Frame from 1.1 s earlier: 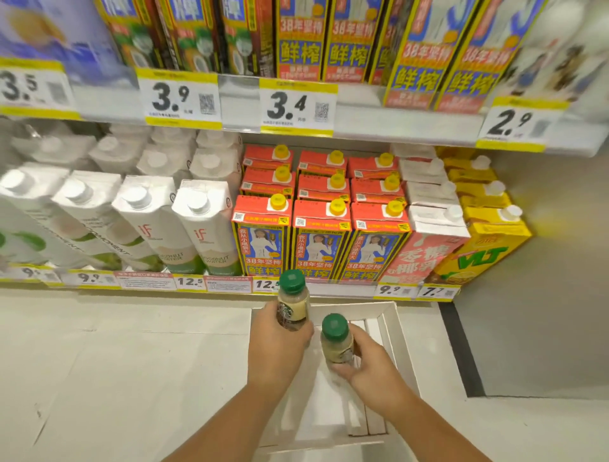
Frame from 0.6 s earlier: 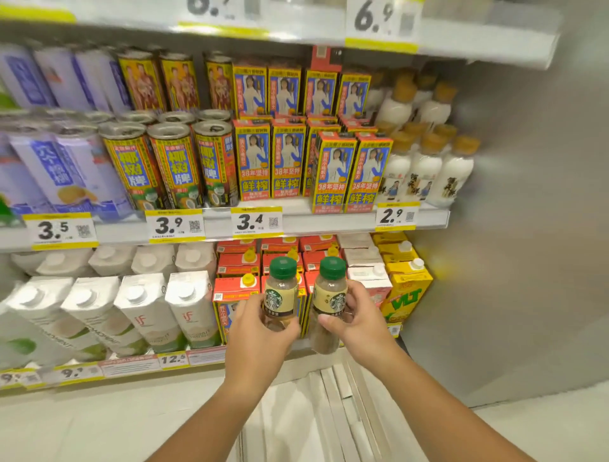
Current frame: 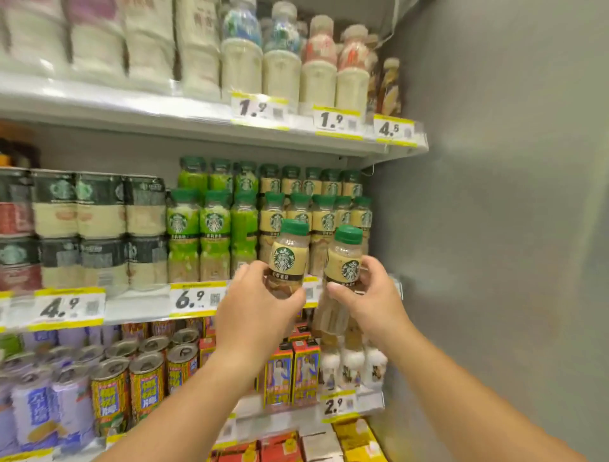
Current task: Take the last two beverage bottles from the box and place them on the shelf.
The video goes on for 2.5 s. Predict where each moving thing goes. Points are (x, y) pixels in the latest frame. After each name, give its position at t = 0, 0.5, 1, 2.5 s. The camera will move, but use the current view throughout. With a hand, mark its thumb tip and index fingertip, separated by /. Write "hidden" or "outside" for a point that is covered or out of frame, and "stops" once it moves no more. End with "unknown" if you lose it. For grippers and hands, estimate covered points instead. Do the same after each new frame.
Starbucks coffee bottle with green cap: (287, 265) (354, 214) (353, 235) (348, 236)
Starbucks coffee bottle with green cap: (341, 278) (392, 223) (378, 239) (365, 237)
left hand: (306, 287)/(281, 286) (371, 223)/(346, 224) (370, 243)/(339, 240) (359, 256)/(344, 264)
right hand: (327, 286)/(342, 262) (380, 226)/(392, 211) (368, 241)/(379, 226) (364, 256)/(374, 244)

